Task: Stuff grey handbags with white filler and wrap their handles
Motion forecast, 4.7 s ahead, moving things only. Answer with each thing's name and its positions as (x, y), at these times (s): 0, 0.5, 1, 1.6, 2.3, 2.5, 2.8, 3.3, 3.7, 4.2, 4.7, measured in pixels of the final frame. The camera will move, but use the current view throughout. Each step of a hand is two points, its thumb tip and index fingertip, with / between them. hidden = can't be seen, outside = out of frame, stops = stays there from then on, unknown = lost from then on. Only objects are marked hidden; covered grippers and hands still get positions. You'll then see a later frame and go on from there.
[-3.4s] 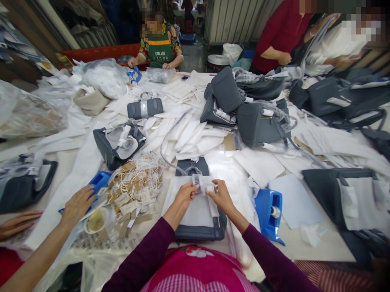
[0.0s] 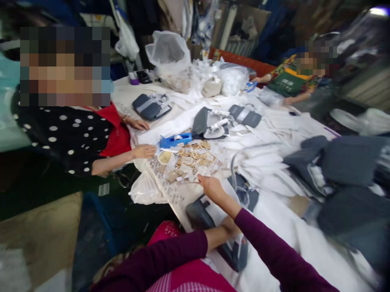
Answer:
grey handbag strap in clear plastic: hidden (245, 175) (246, 174) (246, 176) (243, 176) (243, 176) (240, 174) (241, 174) (240, 175) (239, 173) (238, 172)
white foam wrapping strip: hidden (248, 226) (248, 227) (249, 228) (246, 226) (244, 226) (240, 229) (242, 229) (242, 227) (240, 230) (240, 231)
piece of clear tape: hidden (258, 235) (256, 231) (252, 226) (248, 227) hidden hidden hidden hidden hidden hidden
right hand: (204, 185)/(200, 184) (269, 245)/(270, 248) unknown

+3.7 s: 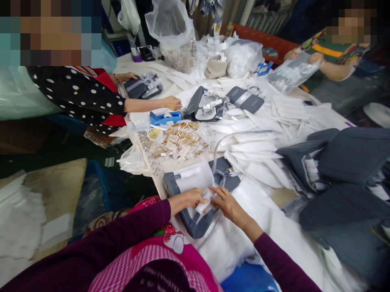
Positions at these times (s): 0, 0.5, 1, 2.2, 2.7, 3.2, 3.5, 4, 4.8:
grey handbag strap in clear plastic: (215, 154) (216, 153) (215, 152) (214, 152) (217, 152) (218, 151) (220, 152) (223, 151) (218, 155)
white foam wrapping strip: (205, 201) (204, 204) (203, 205) (202, 204) (203, 203) (204, 203) (209, 200) stops
right hand: (217, 203)/(212, 206) (209, 196)/(211, 200) (209, 194)/(210, 195) (208, 203)/(205, 201) (210, 200)/(203, 195) (211, 200)/(208, 194) (265, 269)/(267, 261) outside outside

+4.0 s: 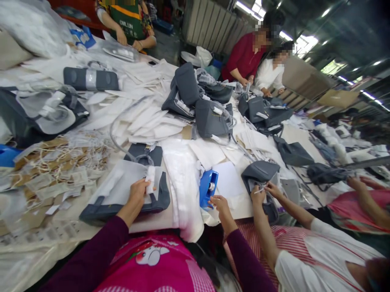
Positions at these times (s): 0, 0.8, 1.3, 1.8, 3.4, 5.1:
grey handbag strap in clear plastic: (116, 142) (116, 149) (109, 152) (113, 153) (109, 149) (117, 143)
white foam wrapping strip: (150, 179) (149, 182) (140, 182) (144, 181) (147, 187) hidden
right hand: (211, 197)/(214, 198) (199, 219)/(202, 228) (143, 180)/(146, 182) (150, 182)/(150, 182) (144, 171)/(149, 164) (124, 126)/(115, 118)

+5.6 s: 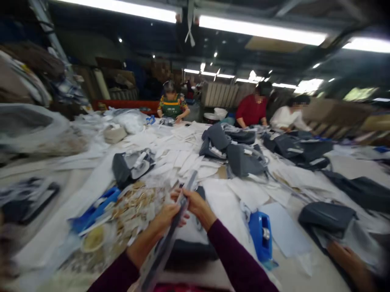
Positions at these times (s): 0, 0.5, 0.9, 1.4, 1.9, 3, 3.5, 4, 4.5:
grey handbag strap in clear plastic: (182, 206) (178, 211) (172, 209) (178, 204) (172, 178) (188, 188) (190, 189) (187, 190) (186, 191)
left hand: (183, 207)/(185, 212) (181, 201)/(183, 205) (174, 195)/(173, 193) (176, 178)/(180, 182) (178, 183)/(181, 185) (188, 202)/(190, 196) (191, 205)/(190, 200) (189, 194)/(193, 195) (189, 196)/(193, 196)
right hand: (183, 187)/(175, 194) (173, 195)/(165, 200) (166, 220)/(165, 208) (180, 231)/(173, 237) (194, 207)/(189, 216) (188, 206)/(185, 208) (188, 205)/(189, 211) (187, 212)/(185, 217) (186, 214)/(181, 214)

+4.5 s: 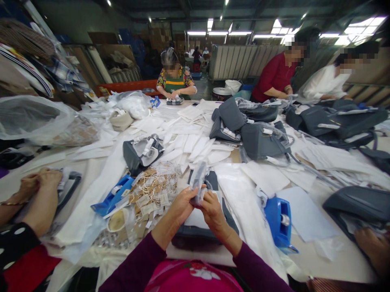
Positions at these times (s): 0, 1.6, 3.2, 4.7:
grey handbag strap in clear plastic: (197, 182) (194, 193) (199, 187) (193, 187)
left hand: (201, 189)/(205, 187) (197, 185)/(201, 193) (196, 189)/(195, 187) (192, 199)/(193, 201)
right hand: (198, 205)/(193, 206) (193, 207)/(193, 201) (194, 196)/(195, 199) (191, 196)/(194, 195)

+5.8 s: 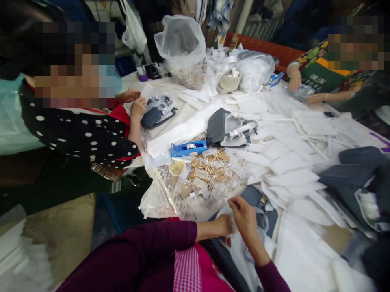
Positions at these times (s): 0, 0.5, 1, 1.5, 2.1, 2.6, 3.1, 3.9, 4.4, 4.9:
grey handbag strap in clear plastic: hidden hidden (258, 223) (263, 224) (267, 225) (262, 222) (260, 220) (262, 225) (260, 225) (258, 225)
white foam wrapping strip: hidden hidden (232, 225) (243, 227) (244, 226) (240, 226) (238, 226) (240, 229) (233, 228) (234, 226)
piece of clear tape: hidden hidden (225, 219) (249, 246) (246, 239) (239, 232) (236, 231) hidden hidden hidden
right hand: (230, 203)/(228, 205) (186, 196)/(185, 199) (227, 213)/(227, 214) (258, 269)/(256, 269) (246, 247)/(247, 248) (240, 232)/(244, 238) (235, 224)/(239, 234) (253, 241)/(245, 240) (244, 226)/(239, 228) (242, 223)/(236, 217)

